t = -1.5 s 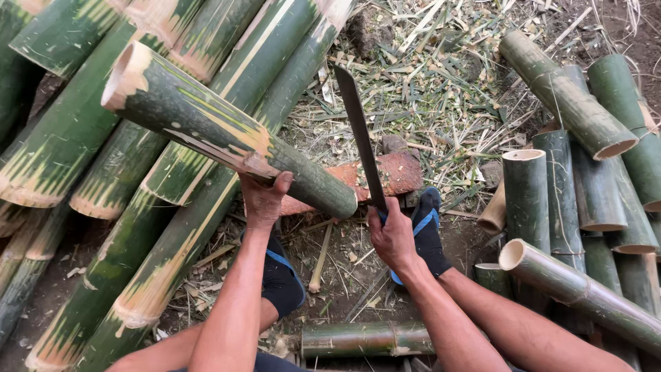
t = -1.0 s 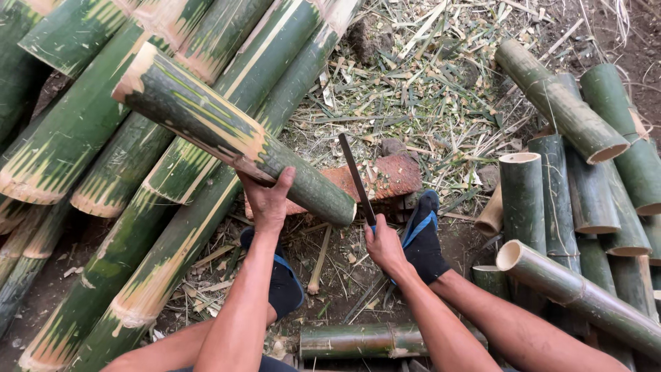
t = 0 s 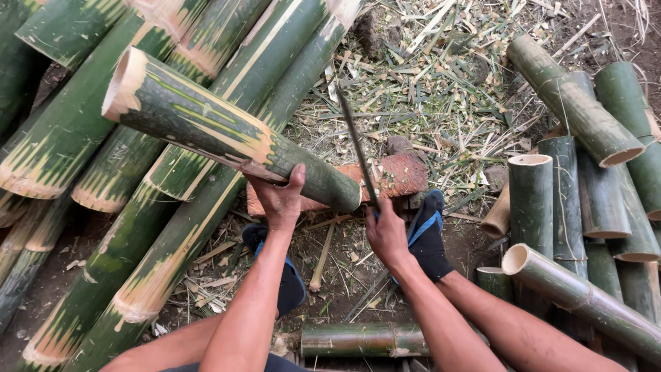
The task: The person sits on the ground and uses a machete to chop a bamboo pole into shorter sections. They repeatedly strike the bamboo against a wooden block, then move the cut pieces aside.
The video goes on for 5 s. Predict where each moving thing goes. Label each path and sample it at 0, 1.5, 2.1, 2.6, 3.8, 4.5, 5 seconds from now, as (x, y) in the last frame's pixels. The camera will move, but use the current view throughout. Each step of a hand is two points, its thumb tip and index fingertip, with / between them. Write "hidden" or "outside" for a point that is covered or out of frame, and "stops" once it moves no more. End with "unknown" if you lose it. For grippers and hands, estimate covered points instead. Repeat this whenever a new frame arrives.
machete with blue handle: (358, 155) (361, 151) (361, 175) (350, 164) (352, 138) (352, 176) (351, 178)
left hand: (300, 171)/(246, 152) (293, 175)/(263, 147) (291, 178)/(249, 141) (291, 167)/(240, 147) (296, 173)/(257, 143) (287, 176)/(264, 146) (280, 182)/(255, 148)

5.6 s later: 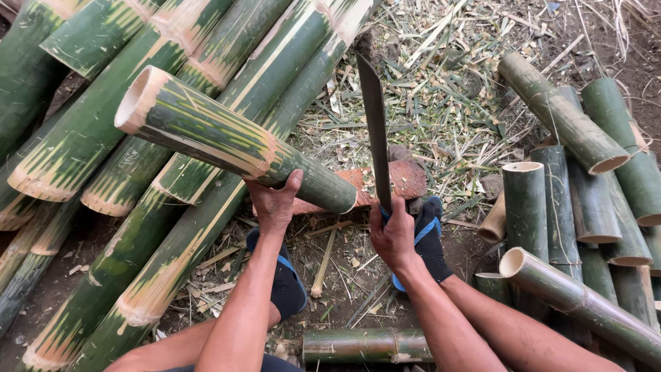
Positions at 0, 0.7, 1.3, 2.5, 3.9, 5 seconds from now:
machete with blue handle: (377, 139) (362, 172) (361, 168) (355, 190) (360, 153) (360, 187)
left hand: (299, 174)/(259, 153) (297, 174)/(249, 154) (297, 180)/(270, 153) (280, 176)/(240, 148) (292, 171)/(260, 144) (291, 174)/(247, 147)
right hand: (375, 206)/(386, 202) (366, 210)/(376, 202) (373, 210)/(382, 202) (364, 228)/(373, 224) (373, 213)/(382, 211) (365, 226)/(376, 225)

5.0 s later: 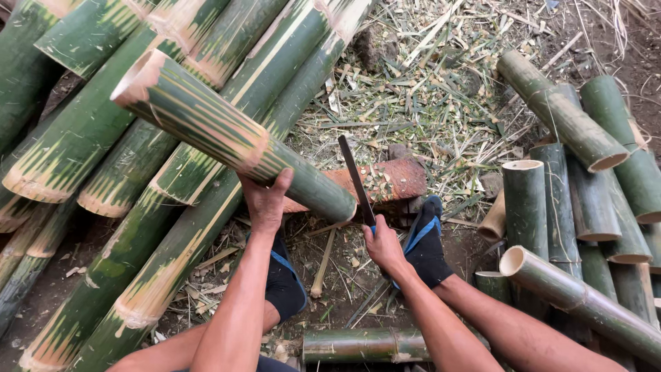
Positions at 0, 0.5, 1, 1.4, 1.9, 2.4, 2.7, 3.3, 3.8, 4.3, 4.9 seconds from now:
machete with blue handle: (358, 186) (346, 173) (351, 159) (359, 145) (354, 185) (355, 157) (357, 151) (351, 141) (361, 184) (354, 156) (350, 174)
left hand: (289, 174)/(244, 147) (288, 170)/(242, 148) (292, 172)/(254, 144) (287, 172)/(261, 148) (281, 173)/(246, 144) (287, 166)/(241, 147) (285, 169)/(246, 147) (299, 172)/(262, 146) (286, 173)/(240, 150) (294, 165)/(231, 158) (290, 170)/(232, 159)
right hand: (364, 225)/(375, 224) (361, 217)/(368, 214) (365, 210)/(372, 206) (369, 208)/(378, 202) (361, 222)/(373, 222) (363, 210)/(369, 209) (368, 207)/(378, 203) (365, 204)/(372, 197) (366, 224)/(375, 222) (364, 210)/(371, 206) (363, 215)/(373, 212)

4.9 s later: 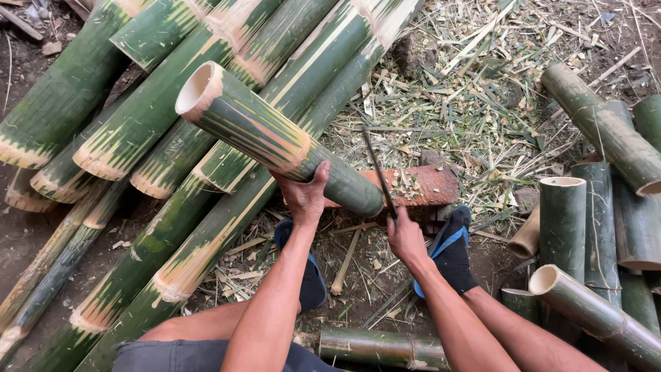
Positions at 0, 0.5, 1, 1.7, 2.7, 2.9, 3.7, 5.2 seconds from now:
machete with blue handle: (380, 178) (399, 148) (395, 147) (386, 181) (392, 176) (410, 144) (384, 184) (389, 172)
green bamboo section with pale stripes: (279, 143) (269, 143) (274, 142) (272, 145) (279, 141) (276, 140) (278, 139) (263, 152)
left hand: (325, 168)/(271, 153) (320, 168)/(269, 154) (327, 168)/(273, 148) (319, 175)/(275, 149) (327, 169)/(278, 141) (324, 163)/(275, 145) (326, 168)/(276, 140) (330, 184)/(287, 165)
right hand: (389, 220)/(399, 218) (397, 209)/(408, 204) (396, 208)/(405, 207) (390, 215)/(398, 212) (397, 222)/(407, 219) (405, 217)/(417, 212) (391, 220)/(401, 217) (395, 216)/(405, 215)

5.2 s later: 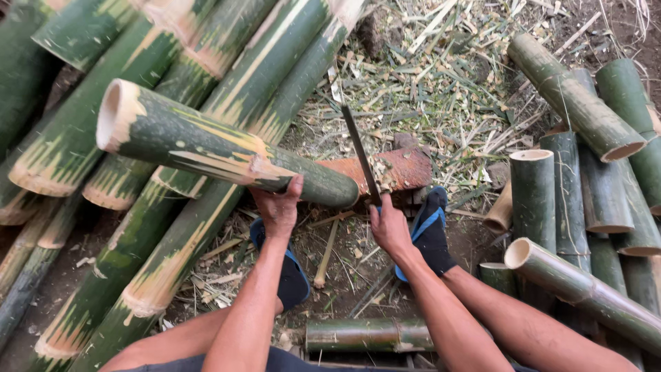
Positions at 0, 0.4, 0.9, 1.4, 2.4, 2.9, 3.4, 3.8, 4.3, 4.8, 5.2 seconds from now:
machete with blue handle: (362, 160) (355, 176) (344, 187) (333, 198) (333, 198) (333, 198) (333, 198) (333, 198) (333, 198) (356, 192) (374, 183)
green bamboo section with pale stripes: (228, 150) (234, 147) (413, 142) outside outside stops
dull olive-green bamboo section: (575, 97) (575, 97) (575, 97) (575, 97) (575, 97) (575, 97) (575, 97) (586, 100) (456, 141) (304, 115) (308, 141)
left hand: (299, 180)/(252, 163) (296, 179)/(261, 159) (400, 176)/(370, 138) (492, 233)/(486, 211) (453, 249)/(447, 230) (439, 239)/(433, 222) (531, 196)/(531, 179) (518, 192)/(517, 175) (465, 171)/(498, 112) (340, 124)/(248, 86) (332, 146)/(257, 104)
right hand: (371, 205)/(381, 202) (366, 215)/(375, 212) (369, 262)/(389, 214) (547, 222)/(552, 222) (478, 238)/(481, 235) (493, 211)/(504, 205) (549, 150)/(577, 155) (576, 143)/(588, 142) (540, 171)/(565, 159) (354, 232)/(368, 223) (375, 226)/(387, 222)

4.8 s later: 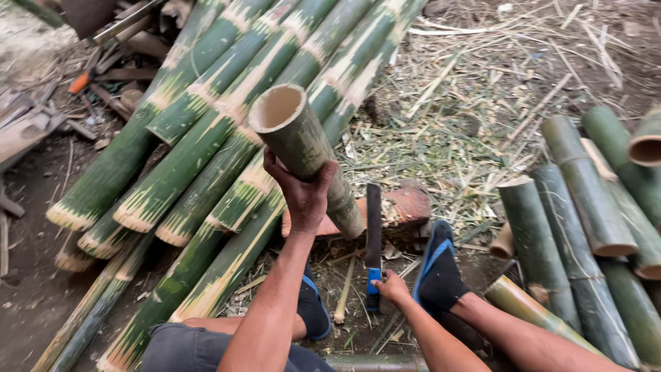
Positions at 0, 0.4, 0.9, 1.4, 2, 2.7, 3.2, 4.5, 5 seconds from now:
machete with blue handle: (374, 243) (388, 232) (357, 197) (331, 194) (358, 200) (350, 204) (378, 225) (355, 228) (355, 196)
dull olive-green bamboo section: (310, 163) (314, 182) (319, 187) (313, 190) (307, 187) (307, 188) (307, 187) (300, 191) (318, 187)
left hand: (331, 165)/(272, 145) (327, 181)/(278, 157) (321, 184)/(281, 143) (308, 186)/(265, 155) (305, 181)/(258, 156) (311, 176)/(253, 162) (295, 184)/(239, 160) (284, 176)/(231, 168) (320, 184)/(268, 151)
right hand: (372, 279)/(385, 271) (389, 270)/(401, 267) (380, 258)/(377, 261) (369, 265)/(370, 274) (368, 246)/(370, 265) (364, 258)/(364, 275) (387, 257)/(389, 279) (360, 256)/(360, 265) (374, 252)/(374, 267)

